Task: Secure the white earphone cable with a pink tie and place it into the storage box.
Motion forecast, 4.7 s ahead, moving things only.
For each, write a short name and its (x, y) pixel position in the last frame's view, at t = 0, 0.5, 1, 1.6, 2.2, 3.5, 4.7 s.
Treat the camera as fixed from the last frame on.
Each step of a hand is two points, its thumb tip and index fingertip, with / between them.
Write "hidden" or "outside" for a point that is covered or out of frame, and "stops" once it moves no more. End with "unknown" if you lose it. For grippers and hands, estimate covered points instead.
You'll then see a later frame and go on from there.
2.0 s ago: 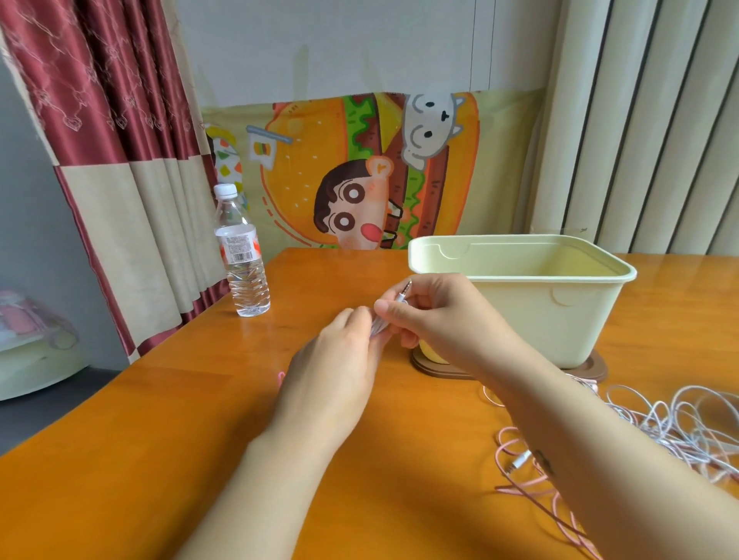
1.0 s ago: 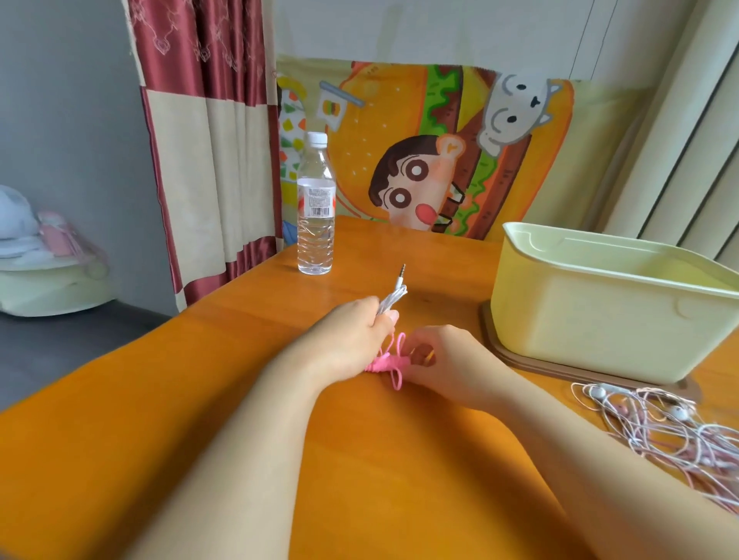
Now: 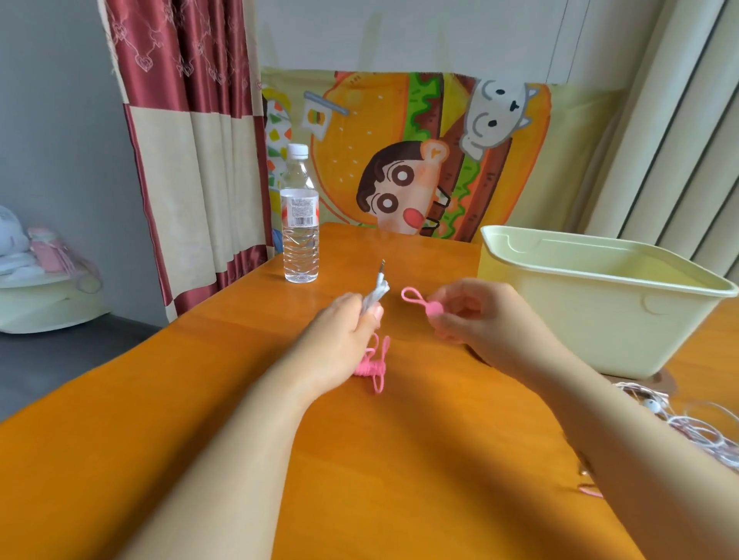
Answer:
white earphone cable: (374, 296) (506, 296) (552, 326) (516, 360) (566, 429) (572, 430) (532, 348)
pink magnetic cable tie: (424, 303) (544, 293) (605, 333) (591, 331) (572, 357) (616, 443) hidden
left hand: (380, 297)/(382, 312) (524, 292)/(534, 315) (569, 329)/(577, 349) (528, 353)/(550, 375) (601, 411)/(597, 433) (571, 412)/(579, 445) (526, 350)/(526, 395)
right hand: (427, 312)/(427, 310) (540, 303)/(511, 305) (585, 332)/(571, 341) (621, 327)/(598, 334) (566, 346)/(560, 349) (574, 414)/(532, 400) (562, 386)/(539, 380)

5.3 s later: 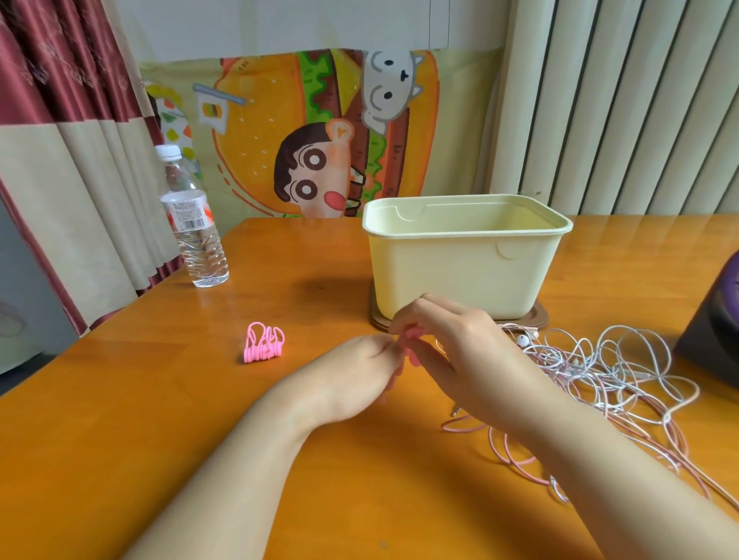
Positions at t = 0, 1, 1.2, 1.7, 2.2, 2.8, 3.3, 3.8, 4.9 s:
white earphone cable: hidden (454, 333) (419, 311) (419, 318) (418, 343) (413, 365) (414, 328) (408, 325) (416, 306)
pink magnetic cable tie: (412, 339) (443, 347) (427, 313) (427, 315) (441, 335) (435, 358) (433, 326) (426, 313) (429, 308)
left hand: (408, 332)/(401, 375) (442, 335)/(441, 356) (418, 306)/(437, 322) (427, 306)/(433, 310) (432, 306)/(442, 331) (436, 343)/(441, 341) (424, 318)/(437, 316) (412, 310)/(438, 314) (439, 315)/(443, 298)
right hand: (411, 338)/(393, 331) (448, 343)/(433, 326) (417, 315)/(419, 315) (432, 293)/(425, 336) (430, 315)/(434, 330) (407, 316)/(420, 336) (432, 302)/(416, 305) (417, 319)/(418, 312) (421, 308)/(422, 314)

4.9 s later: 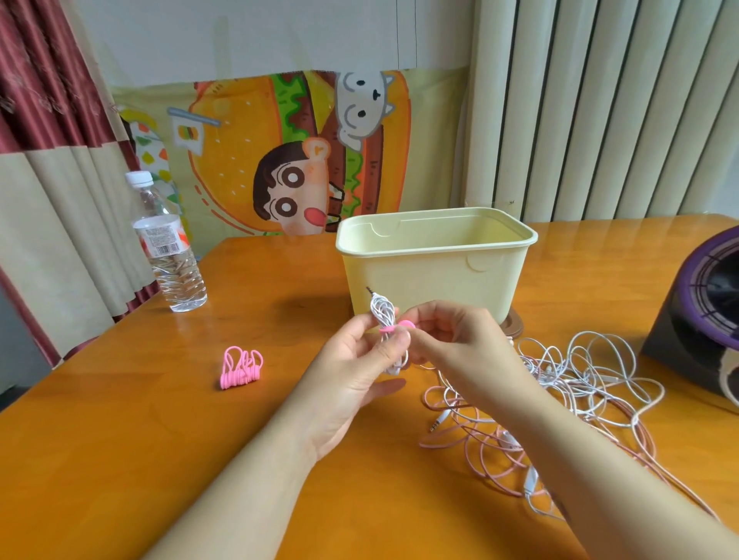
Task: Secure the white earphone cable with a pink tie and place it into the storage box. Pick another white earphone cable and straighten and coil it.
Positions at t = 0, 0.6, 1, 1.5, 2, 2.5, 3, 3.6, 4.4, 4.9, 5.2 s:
white earphone cable: (387, 326) (388, 325) (394, 334) (392, 337) (382, 331) (406, 219) hidden hidden hidden hidden hidden
pink magnetic cable tie: (400, 327) (394, 330) (398, 338) (398, 358) (393, 345) (412, 217) hidden hidden hidden hidden hidden
white earphone cable: hidden hidden hidden hidden hidden (532, 474) (532, 474) (532, 478) (592, 243) (548, 126) (554, 106)
tangle of white and pink earphones: (554, 410) (554, 410) (554, 410) (554, 410) (554, 410) (554, 410) (554, 410) (554, 410) (554, 410) (595, 458) (590, 453)
left hand: (408, 334)/(414, 315) (395, 330)/(403, 322) (408, 334)/(411, 323) (402, 339)/(401, 349) (392, 321)/(397, 302) (394, 382)/(399, 367) (412, 382)/(423, 373) (531, 473)/(533, 451) (488, 459)/(468, 451) (566, 164)/(529, 144) (533, 168)/(545, 192)
right hand: (392, 327)/(394, 332) (394, 333)/(390, 330) (393, 348)/(394, 345) (395, 319)/(393, 340) (406, 322)/(404, 302) (413, 215)/(423, 214) (453, 330)/(443, 329) (545, 467)/(504, 467) (590, 202)/(578, 232) (569, 8)/(568, 28) outside

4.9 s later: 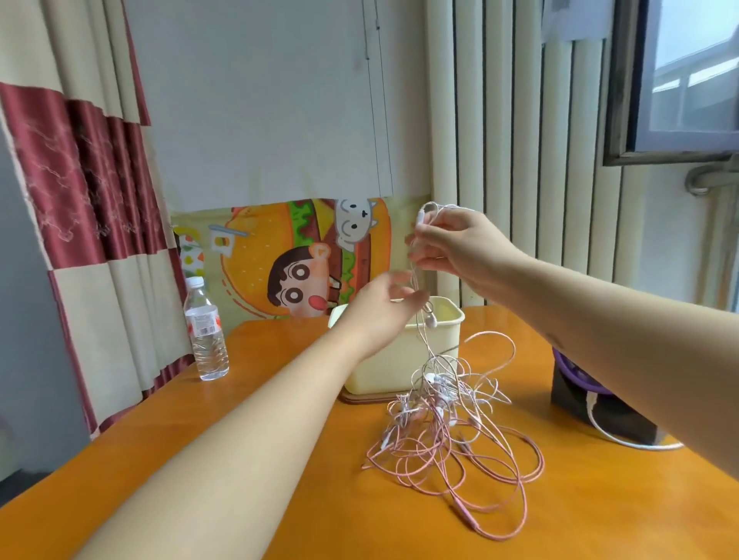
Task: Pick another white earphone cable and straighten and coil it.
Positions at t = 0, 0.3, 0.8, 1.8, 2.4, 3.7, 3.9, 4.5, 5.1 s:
white earphone cable: (420, 266) (422, 257) (407, 279) (370, 273) (352, 275) (363, 242) (360, 246) (373, 291) (371, 266)
tangle of white and pink earphones: (445, 427) (442, 427) (445, 433) (447, 432) (443, 440) (438, 417) (442, 397) (455, 426) (411, 443)
left hand: (428, 283)/(419, 270) (419, 283)/(427, 294) (397, 246)/(409, 245) (331, 198)/(336, 207) (306, 173)/(311, 181) (305, 204)/(308, 211) (304, 205)/(307, 212) (328, 221)/(344, 220) (329, 228)/(348, 228)
right hand: (414, 226)/(413, 233) (435, 205)/(432, 213) (406, 248)/(402, 278) (440, 368)/(452, 366) (474, 377)/(475, 380) (439, 175)/(413, 183) (412, 170)/(397, 191) (439, 329)/(473, 330) (422, 259)/(428, 279)

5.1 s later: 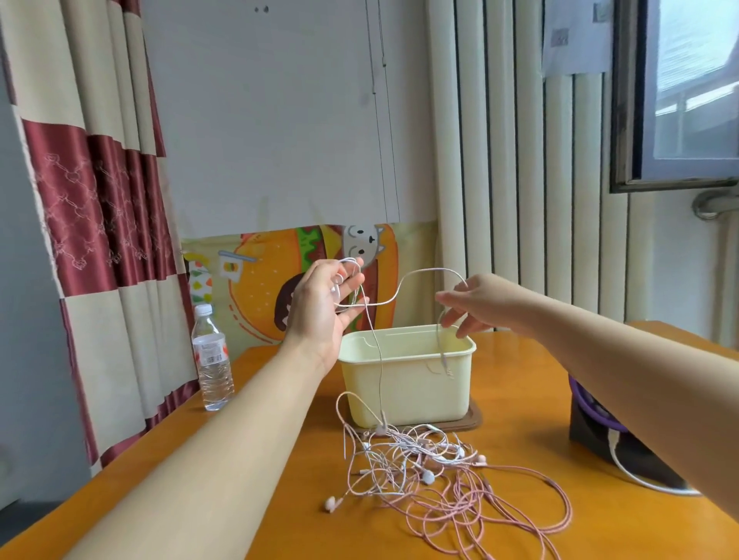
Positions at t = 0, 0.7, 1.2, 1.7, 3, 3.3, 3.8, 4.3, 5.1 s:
white earphone cable: (381, 300) (310, 379) (282, 476) (292, 442) (332, 364) (334, 355) (333, 352) (338, 389) (339, 332)
tangle of white and pink earphones: (433, 479) (433, 479) (433, 479) (428, 458) (484, 470) stops
left hand: (340, 263)/(359, 264) (288, 314)/(298, 321) (292, 417)/(296, 426) (291, 373)/(298, 386) (335, 349)/(348, 344) (329, 356)/(341, 359) (306, 358)/(320, 360) (355, 335)/(361, 338) (309, 332)/(319, 350)
right hand: (433, 292)/(439, 312) (320, 441)/(331, 446) (287, 425)/(302, 436) (378, 484)/(354, 475) (368, 339)/(365, 352) (373, 319)/(362, 327) (380, 297)/(371, 313) (351, 321)/(355, 342) (372, 329)/(366, 335)

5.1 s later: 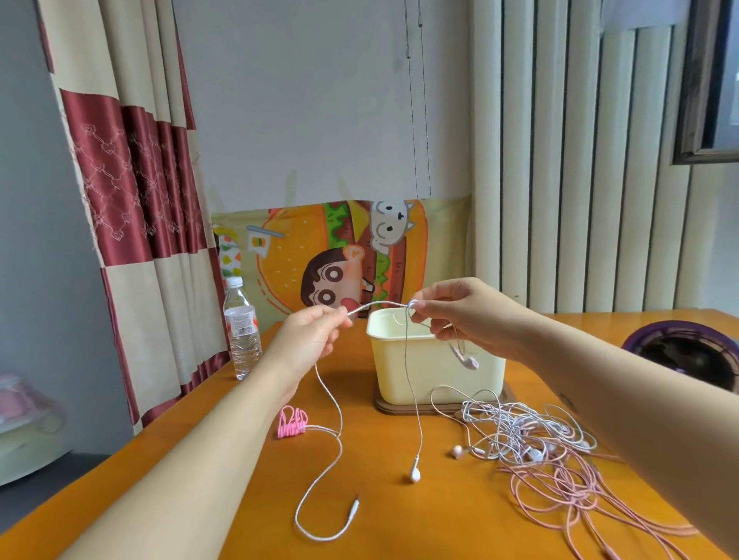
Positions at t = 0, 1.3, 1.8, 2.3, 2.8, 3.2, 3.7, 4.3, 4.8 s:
white earphone cable: (375, 305) (379, 339) (411, 349) (408, 353) (394, 335) (380, 314) (385, 355) (418, 373) (394, 408)
left hand: (344, 304)/(354, 323) (381, 313)/(388, 323) (392, 297)/(392, 285) (361, 263)/(363, 242) (313, 260)/(298, 232) (318, 275)/(304, 250) (368, 338)/(348, 311) (371, 309)/(393, 370) (334, 308)/(365, 315)
right hand: (410, 303)/(403, 309) (416, 273)/(409, 275) (388, 280)/(382, 291) (392, 334)/(390, 342) (421, 347)/(426, 388) (426, 297)/(413, 342) (393, 280)/(379, 323) (379, 306)/(376, 326) (390, 400)/(399, 429)

